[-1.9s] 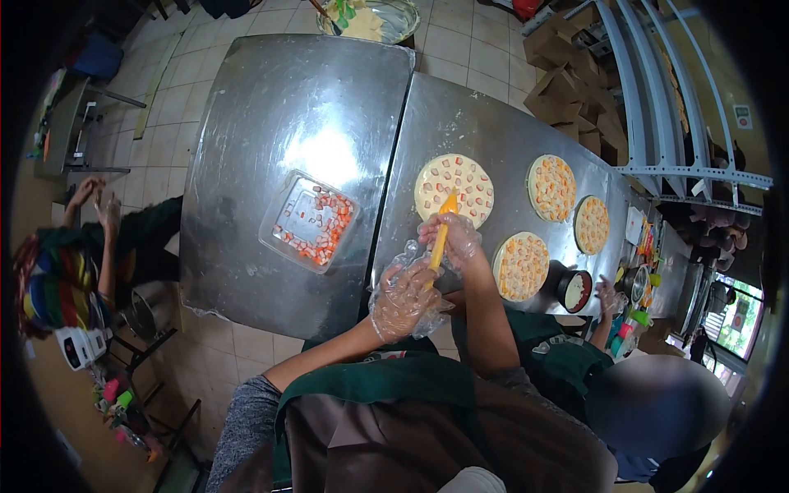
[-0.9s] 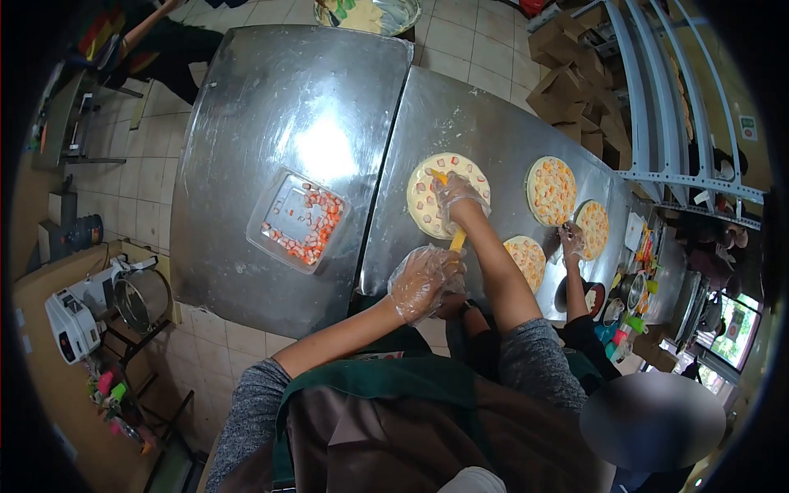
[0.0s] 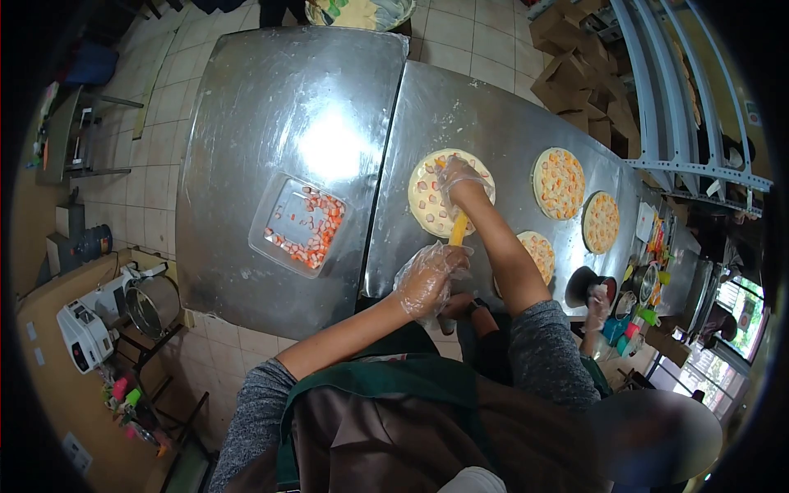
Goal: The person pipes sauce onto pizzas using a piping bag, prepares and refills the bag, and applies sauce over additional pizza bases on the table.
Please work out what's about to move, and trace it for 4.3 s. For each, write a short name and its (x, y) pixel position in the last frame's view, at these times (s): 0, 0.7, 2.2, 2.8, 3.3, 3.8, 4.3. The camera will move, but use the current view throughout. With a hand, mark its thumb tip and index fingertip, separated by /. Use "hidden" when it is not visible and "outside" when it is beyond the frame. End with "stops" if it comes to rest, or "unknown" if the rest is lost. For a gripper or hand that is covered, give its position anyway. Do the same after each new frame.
piping bag of orange sauce: (461, 219) (461, 234) (488, 233) (492, 239) (476, 268) (483, 269) (506, 252)
left hand: (445, 279)/(464, 266) (450, 283)/(470, 274) (482, 274)/(489, 268) (485, 278)/(494, 275) (486, 300)/(489, 302) (487, 295)/(495, 294) (504, 289)/(506, 285)
right hand: (436, 176)/(449, 171) (431, 190)/(441, 192) (463, 182)/(472, 188) (468, 191)/(475, 197) (451, 224)/(460, 229) (458, 224)/(467, 231) (483, 205)/(490, 211)

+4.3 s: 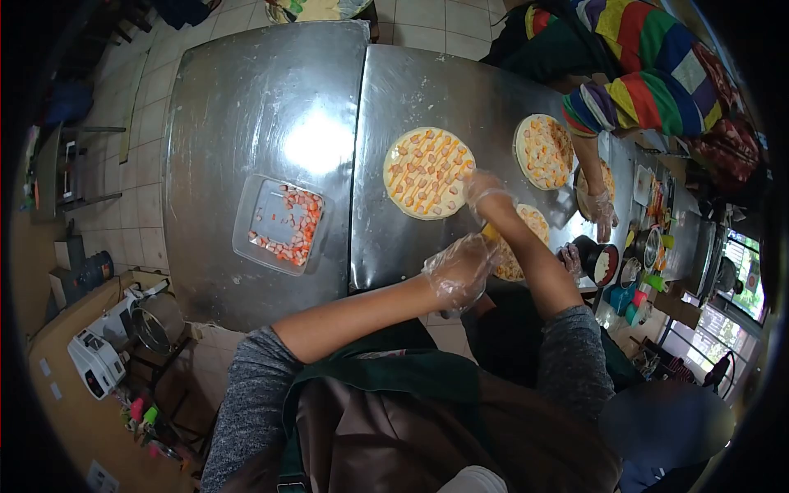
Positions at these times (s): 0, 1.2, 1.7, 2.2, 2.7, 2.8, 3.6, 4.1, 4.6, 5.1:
piping bag of orange sauce: (489, 228) (497, 235) (496, 237) (473, 224) (454, 195) (453, 194) (464, 188) (442, 223) (456, 208) (446, 213)
left hand: (488, 267)/(491, 263) (503, 275)/(502, 269) (504, 295)/(508, 271) (487, 305)/(486, 300) (470, 259)/(464, 261) (466, 251)/(461, 257) (473, 237)/(469, 246) (463, 271)/(457, 290) (460, 253)/(457, 273) (451, 270)/(450, 277)
right hand: (462, 180)/(471, 186) (471, 192)/(476, 198) (472, 197)/(476, 201) (434, 170)/(443, 183) (421, 160)/(424, 148) (425, 162)/(425, 152) (434, 158)/(436, 150) (407, 197)/(412, 191) (429, 183)/(432, 175) (434, 189)/(433, 189)

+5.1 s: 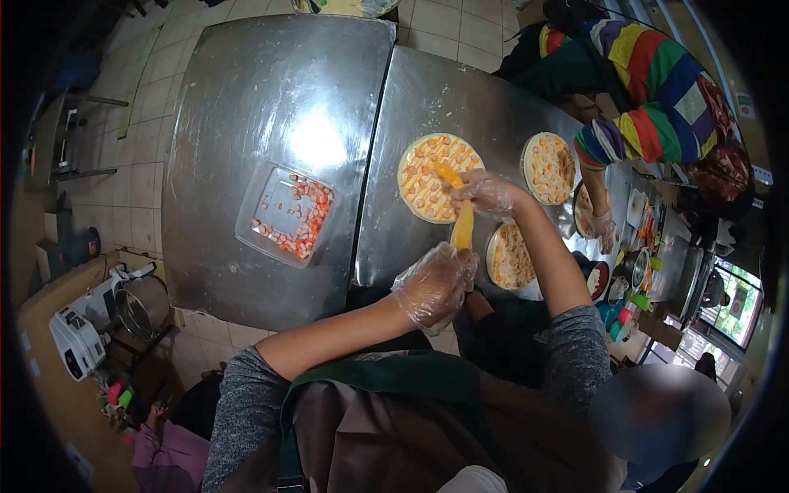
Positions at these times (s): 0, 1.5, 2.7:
piping bag of orange sauce: (465, 217) (464, 249) (499, 213)
left hand: (471, 270)/(468, 277) (473, 277)/(466, 297) (493, 246)/(490, 251)
right hand: (452, 193)/(450, 193) (444, 231)/(440, 219) (486, 185)/(487, 182)

